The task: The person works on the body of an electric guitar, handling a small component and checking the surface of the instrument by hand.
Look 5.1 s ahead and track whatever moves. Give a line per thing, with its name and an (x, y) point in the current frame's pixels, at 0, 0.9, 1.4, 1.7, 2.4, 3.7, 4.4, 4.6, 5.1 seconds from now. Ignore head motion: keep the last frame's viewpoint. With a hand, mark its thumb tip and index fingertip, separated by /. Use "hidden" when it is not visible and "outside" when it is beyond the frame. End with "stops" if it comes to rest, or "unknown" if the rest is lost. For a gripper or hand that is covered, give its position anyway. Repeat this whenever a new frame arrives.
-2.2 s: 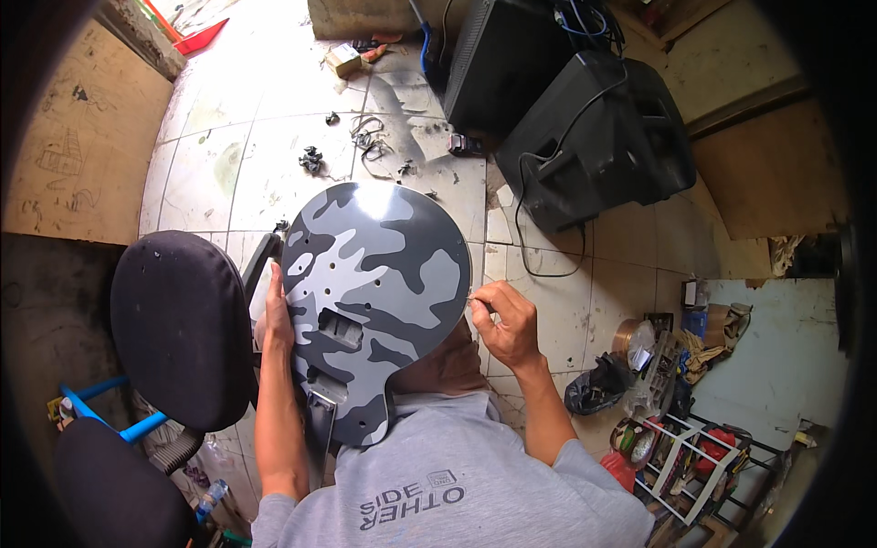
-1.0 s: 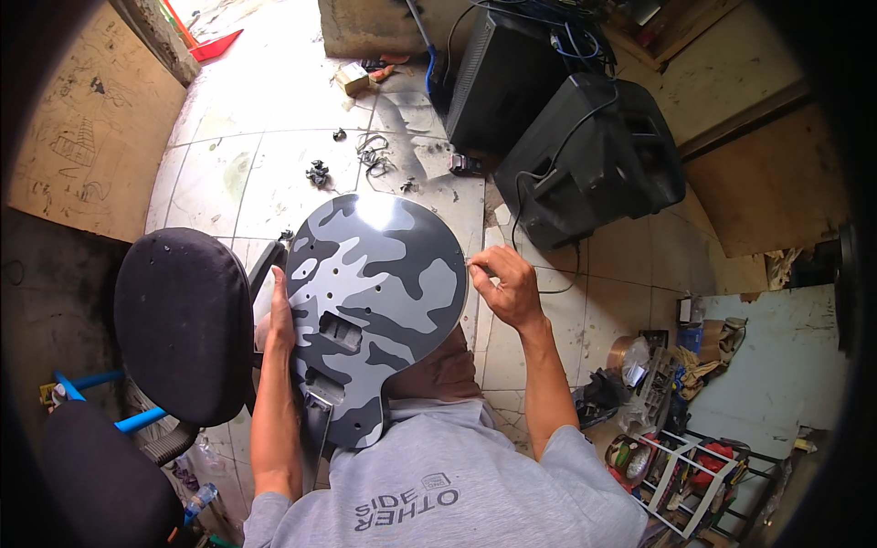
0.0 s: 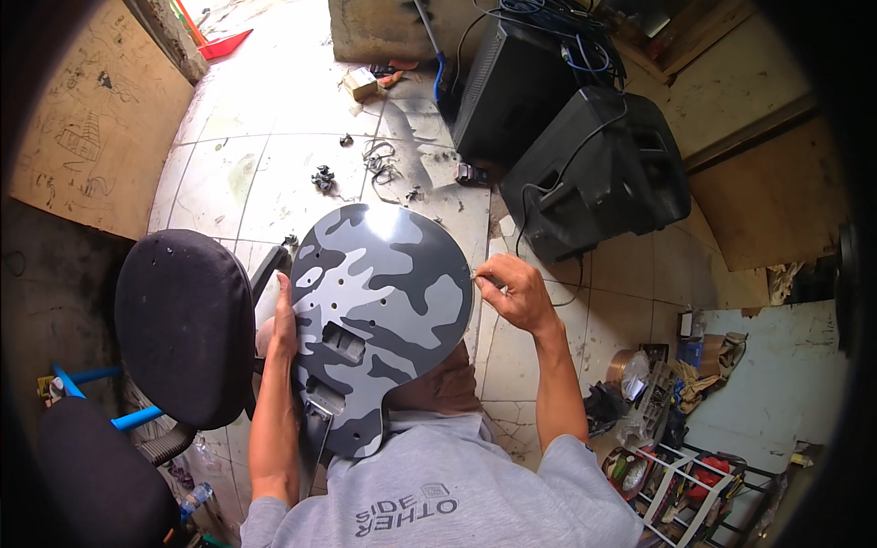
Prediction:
small metal scraper blade: (474, 278) (473, 264) (436, 210) (438, 186) (462, 341) (465, 332) (473, 316) (479, 285) (477, 286)
left hand: (278, 272)/(304, 271) (280, 273)/(312, 274) (283, 271)/(305, 271) (277, 273)/(309, 271) (293, 289)/(307, 311) (290, 289)/(294, 315) (291, 289)/(303, 303) stops
right hand: (479, 281)/(480, 277) (478, 266)/(478, 260) (441, 218)/(438, 211) (442, 189)/(441, 187) (467, 348)/(469, 343) (473, 335)/(473, 333) (480, 322)/(479, 319) (485, 291)/(485, 286) (485, 290)/(485, 286)

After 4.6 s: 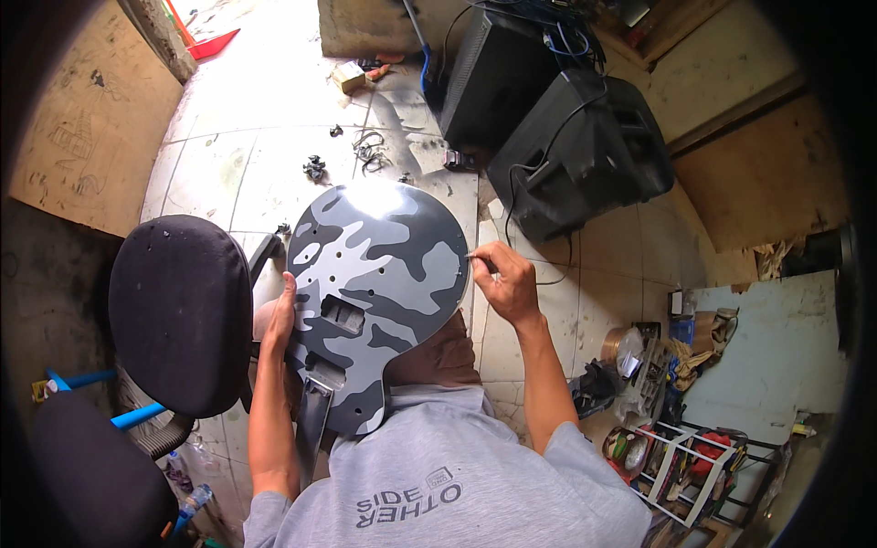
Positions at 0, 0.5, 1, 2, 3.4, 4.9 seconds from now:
small metal scraper blade: (471, 256) (470, 258) (466, 203) (451, 321) (456, 317) (469, 289)
right hand: (477, 262)/(478, 257) (478, 262)/(478, 258) (468, 211)/(469, 207) (455, 331)/(455, 324) (461, 321)/(461, 319) (475, 296)/(475, 291)

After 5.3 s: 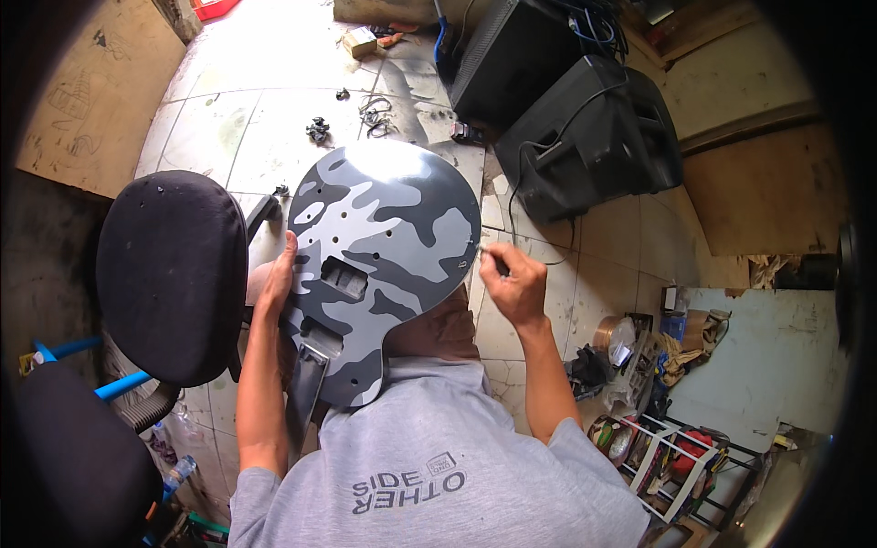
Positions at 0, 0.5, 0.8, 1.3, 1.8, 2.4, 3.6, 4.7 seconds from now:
small metal scraper blade: (484, 249) (459, 286) (443, 301) (429, 311) (392, 339) (398, 324) (430, 310) (465, 287)
right hand: (486, 259)/(488, 253) (463, 293)/(466, 290) (445, 309)/(447, 309) (428, 322)/(430, 322) (398, 342)/(398, 339) (403, 336)/(404, 333) (430, 317)/(433, 316) (467, 291)/(469, 290)

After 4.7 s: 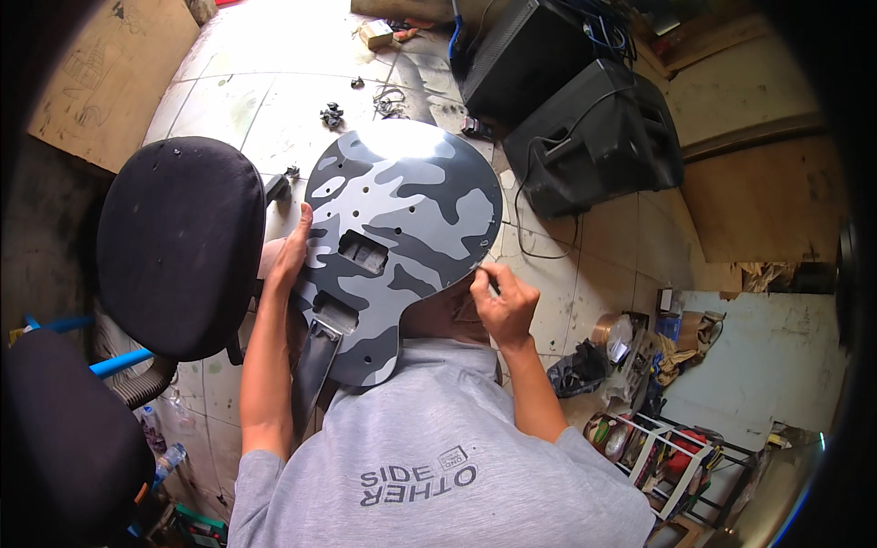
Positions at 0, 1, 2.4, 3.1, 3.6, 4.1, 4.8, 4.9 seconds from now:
gray camouflage electric guitar: (385, 240) (373, 242) (387, 238) (387, 238) (387, 238) (393, 244) (396, 225) (404, 210)
small metal scraper blade: (480, 267) (470, 273) (605, 261) (583, 269) (567, 264) (559, 258) (518, 193) (523, 182)
left hand: (306, 202)/(308, 216) (301, 206)/(301, 237) (505, 368)/(524, 336) (488, 240)/(508, 199) (359, 137)/(353, 129) (300, 204)/(309, 220) (335, 246)/(323, 263) (340, 230)/(321, 248)
right hand: (481, 272)/(483, 270) (474, 275)/(476, 270) (611, 247)/(604, 250) (591, 256)/(585, 261) (575, 252)/(571, 256) (565, 246)/(561, 249) (520, 186)/(519, 189) (527, 174)/(526, 174)

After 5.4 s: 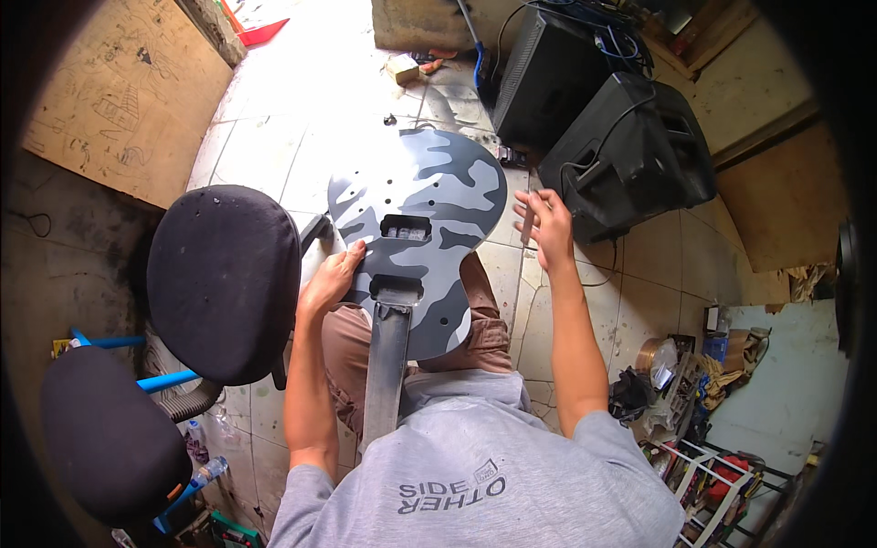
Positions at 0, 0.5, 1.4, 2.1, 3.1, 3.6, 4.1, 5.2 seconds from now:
small metal scraper blade: (528, 223) (485, 307) (470, 297) (466, 293) (463, 277) (464, 276) (460, 276) (475, 256)
left hand: (361, 241)/(361, 263) (354, 260)/(362, 262) (342, 281)/(361, 273) (341, 282)/(359, 272) (338, 279)/(361, 270) stops
right hand: (533, 194)/(529, 196) (485, 311)/(483, 307) (472, 303)/(472, 299) (470, 299)/(471, 296) (466, 283)/(468, 279) (467, 284)/(468, 279) (466, 282)/(468, 278) (477, 260)/(479, 260)

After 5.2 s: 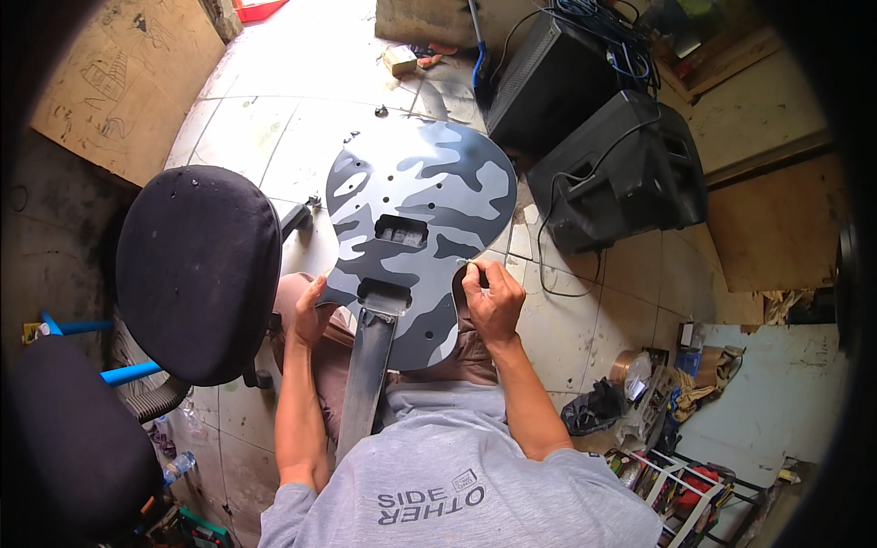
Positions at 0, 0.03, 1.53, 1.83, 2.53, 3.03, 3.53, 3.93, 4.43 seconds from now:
small metal scraper blade: (470, 263) (470, 263) (496, 244) (479, 258) (494, 246) (492, 252) (489, 247) (469, 265) (481, 257)
left hand: (316, 276)/(341, 269) (315, 276)/(340, 270) (314, 278)/(335, 259) (313, 276)/(334, 262) (315, 279)/(333, 263) (325, 285)/(332, 265) (334, 301)/(328, 269) (337, 303)/(330, 269) (322, 285)/(333, 266)
right hand: (472, 268)/(474, 268) (472, 268)/(474, 268) (495, 250)/(497, 251) (484, 259)/(487, 262) (502, 254)/(503, 242) (490, 257)/(494, 253) (489, 254)/(494, 251) (471, 276)/(474, 268) (484, 267)/(488, 261)

